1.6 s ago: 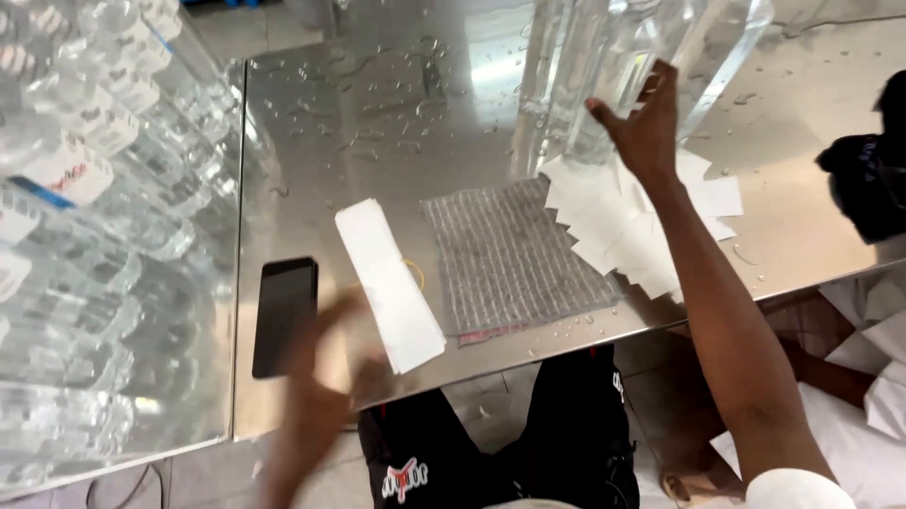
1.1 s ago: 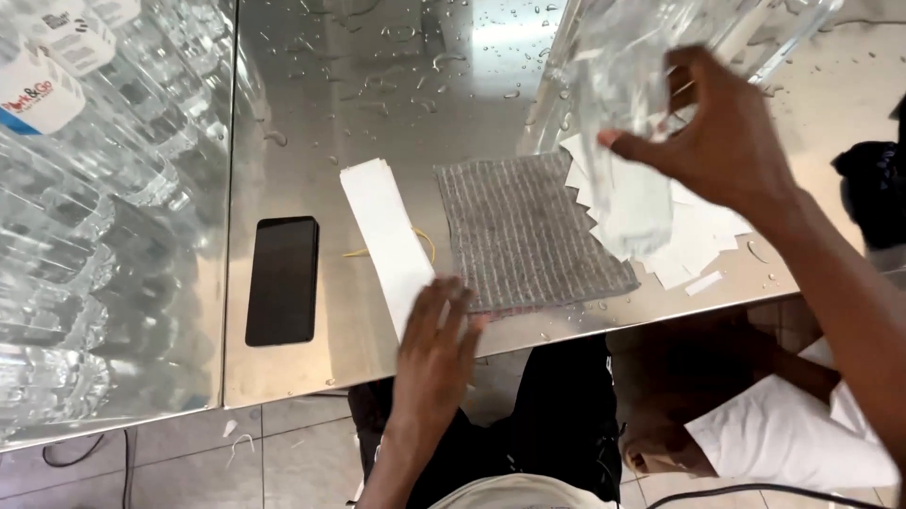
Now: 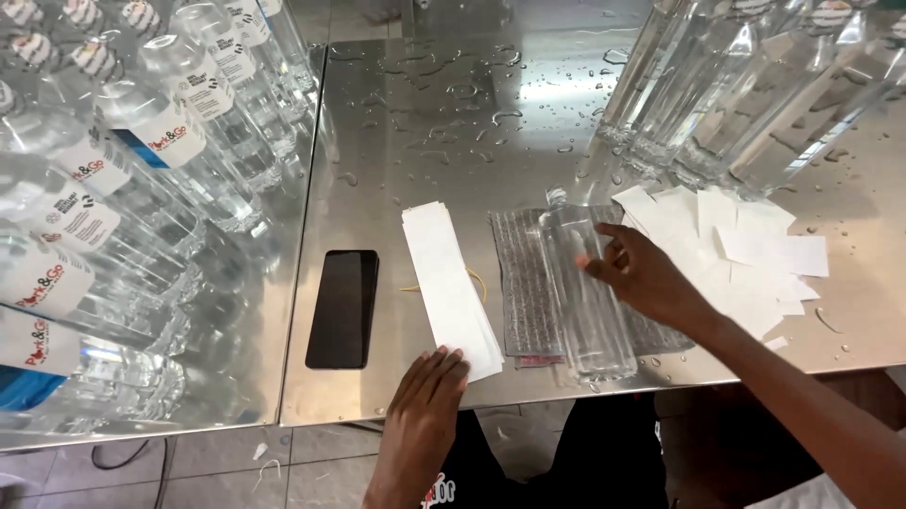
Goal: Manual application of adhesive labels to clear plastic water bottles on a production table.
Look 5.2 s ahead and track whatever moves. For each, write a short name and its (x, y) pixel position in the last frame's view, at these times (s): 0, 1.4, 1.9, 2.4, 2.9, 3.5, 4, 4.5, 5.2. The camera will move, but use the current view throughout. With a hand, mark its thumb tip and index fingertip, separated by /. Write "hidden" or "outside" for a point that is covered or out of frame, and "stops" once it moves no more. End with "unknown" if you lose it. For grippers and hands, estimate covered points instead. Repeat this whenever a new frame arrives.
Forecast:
blue and white adhesive label: (449, 290) (547, 444) (592, 449) (613, 452) (578, 488) (703, 504) (764, 430) (633, 387) (611, 431)
small white backing paper piece: hidden hidden hidden hidden (545, 425) (644, 329) hidden hidden hidden
left hand: (462, 383)/(469, 365) (543, 452)/(539, 417) (595, 468)/(606, 409) (586, 463)/(614, 435) (524, 409)/(538, 426) (641, 292)/(645, 289) (713, 365)/(702, 401) (648, 408)/(654, 389) (609, 441)/(615, 421)
right hand: (581, 258)/(596, 224) (546, 451)/(537, 391) (586, 451)/(605, 443) (596, 475)/(597, 477) (603, 506)/(584, 466) (716, 495)/(695, 451) (785, 436)/(811, 399) (679, 465)/(697, 416) (743, 415)/(727, 428)

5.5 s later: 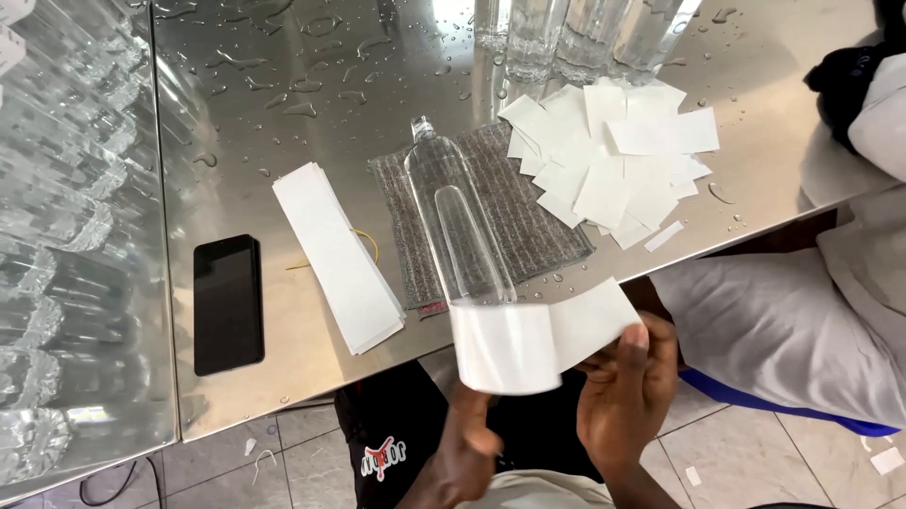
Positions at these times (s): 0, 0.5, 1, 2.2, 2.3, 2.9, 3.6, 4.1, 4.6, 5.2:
blue and white adhesive label: (505, 348) (478, 323) (485, 323) (391, 349) (395, 359) outside (551, 426) (550, 359) (508, 243) (458, 160)
long white backing paper strip: (595, 322) (591, 313) (590, 319) (667, 119) (626, 138) stops
left hand: (520, 431)/(519, 343) (477, 344)/(489, 324) (479, 337)/(495, 308) (413, 399)/(406, 350) (400, 399)/(390, 340) (386, 491)/(332, 432) (496, 471)/(508, 365) (481, 335)/(464, 277) (419, 263)/(419, 263) (402, 178)/(403, 185)
right hand: (639, 334)/(625, 327) (640, 294)/(633, 310) (580, 377)/(552, 323) (624, 143)/(652, 115) (575, 226)/(570, 244) (522, 398)/(458, 343) (540, 359)/(503, 285) (530, 279)/(509, 257) (536, 248)/(531, 247) (481, 149)/(494, 140)

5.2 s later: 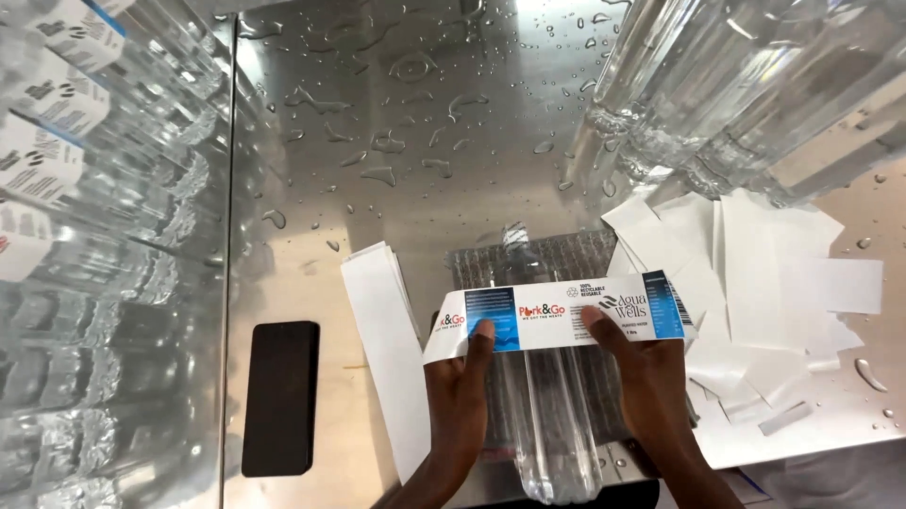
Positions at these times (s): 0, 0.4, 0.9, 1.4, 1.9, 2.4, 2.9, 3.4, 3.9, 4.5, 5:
clear plastic water bottle: (545, 375) (545, 375) (545, 375) (542, 366) (564, 401) (595, 425) (608, 492) (598, 432) (592, 467) (606, 505) outside
blue and white adhesive label: (555, 314) (548, 298) (549, 297) (545, 301) (586, 364) (613, 457) outside (573, 485) outside (567, 493) outside
left hand: (487, 327)/(484, 321) (483, 319)/(488, 312) (483, 320)/(483, 317) (490, 315)/(485, 302) (501, 361)/(490, 332) (547, 453)/(525, 450) outside/(514, 433) (583, 471)/(540, 388) outside/(482, 385) outside outside
right hand: (588, 315)/(601, 292) (585, 304)/(602, 286) (585, 302)/(597, 285) (568, 308)/(574, 314) (611, 357)/(611, 325) (634, 373)/(632, 372) outside/(702, 464) outside/(656, 356) outside/(587, 358) (627, 407)/(560, 376) outside

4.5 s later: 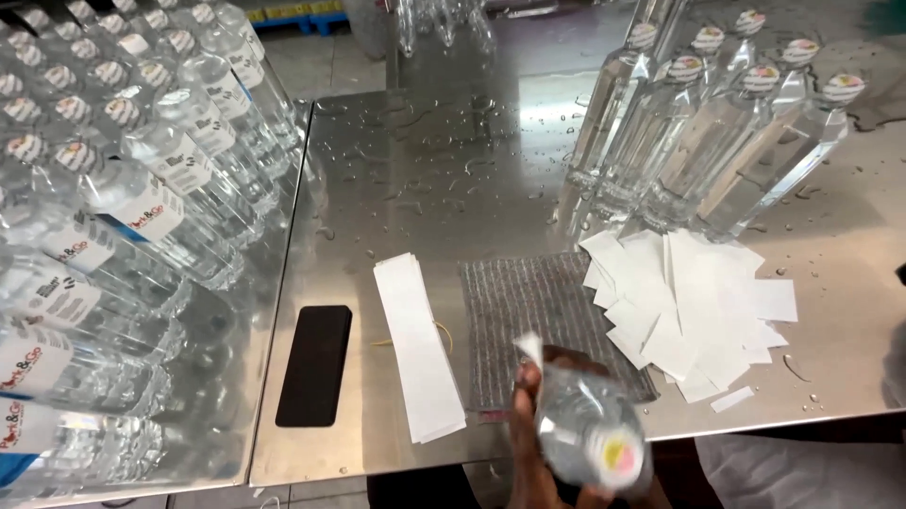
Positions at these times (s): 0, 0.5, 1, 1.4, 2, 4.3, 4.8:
clear plastic water bottle: (583, 424) (575, 468) (582, 464) (470, 393) (144, 261) (141, 251) (141, 251)
blue and white adhesive label: (552, 403) (581, 463) (571, 450) (437, 419) (152, 269) (130, 242) (130, 242)
left hand: (579, 459)/(534, 396) outside/(547, 474) outside/(557, 400) (489, 427)/(453, 358) (190, 277)/(131, 294) (271, 395)/(290, 372) (312, 408)/(284, 380)
right hand: (607, 386)/(552, 359) (592, 455)/(543, 416) (605, 358)/(571, 359) (507, 434)/(541, 327) (535, 427)/(548, 351) unknown

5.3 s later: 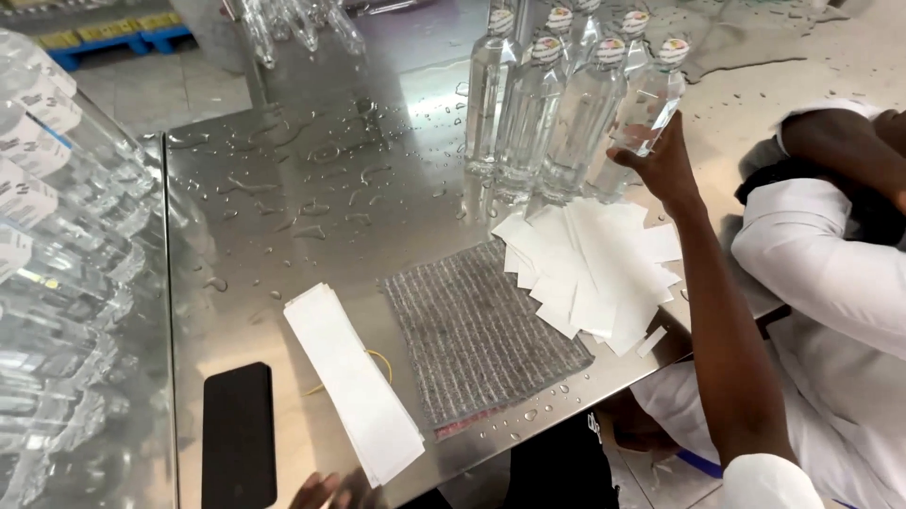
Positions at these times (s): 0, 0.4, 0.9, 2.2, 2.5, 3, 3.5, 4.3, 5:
clear plastic water bottle: (641, 120) (683, 123) (477, 316) (469, 335) stops
blue and white adhesive label: (354, 382) (354, 382) (354, 382) (411, 446) (435, 488) (472, 505) outside (546, 496) (655, 408)
small white backing paper piece: hidden hidden hidden hidden hidden hidden outside (463, 454) hidden
right hand: (609, 149)/(651, 106) (632, 168)/(705, 107) (454, 318)/(481, 258) (420, 445)/(387, 419) outside/(371, 494) outside outside outside/(514, 470) (677, 433)/(669, 370)

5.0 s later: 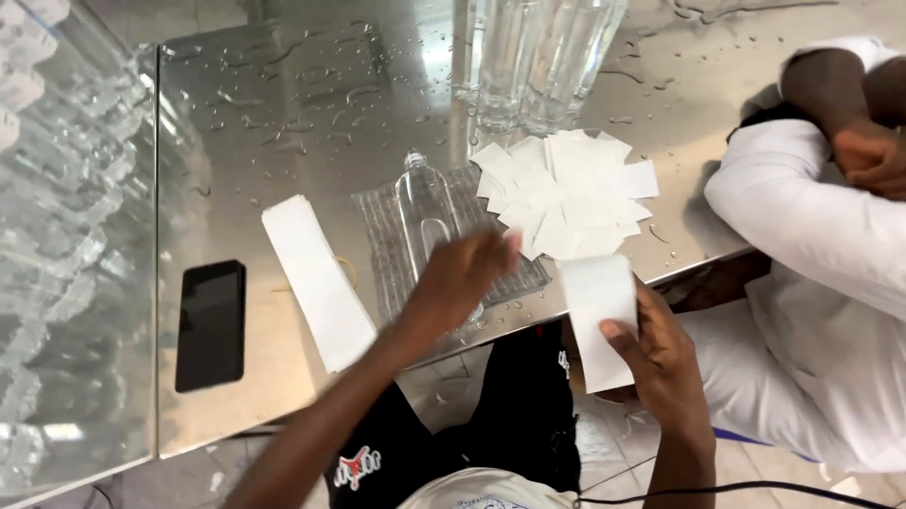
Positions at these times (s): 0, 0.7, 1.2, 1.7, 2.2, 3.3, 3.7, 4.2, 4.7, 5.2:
blue and white adhesive label: (602, 322) (431, 362) (444, 365) (436, 363) (352, 349) (390, 359) (295, 368) (374, 414) (447, 393) (476, 312)
long white backing paper strip: hidden hidden (491, 358) (477, 347) hidden (445, 340) (544, 237) (558, 184) stops
left hand: (518, 234)/(508, 267) (445, 375)/(462, 368) (446, 389)/(458, 368) (483, 456)/(456, 352) (353, 387)/(375, 363) (354, 372)/(364, 340) (304, 406)/(244, 364) (326, 430)/(325, 383) (400, 424)/(378, 352) (421, 336)/(421, 322)
right hand: (602, 326)/(612, 278) (468, 409)/(478, 354) (528, 341)/(520, 356) (542, 359)/(521, 353) unknown

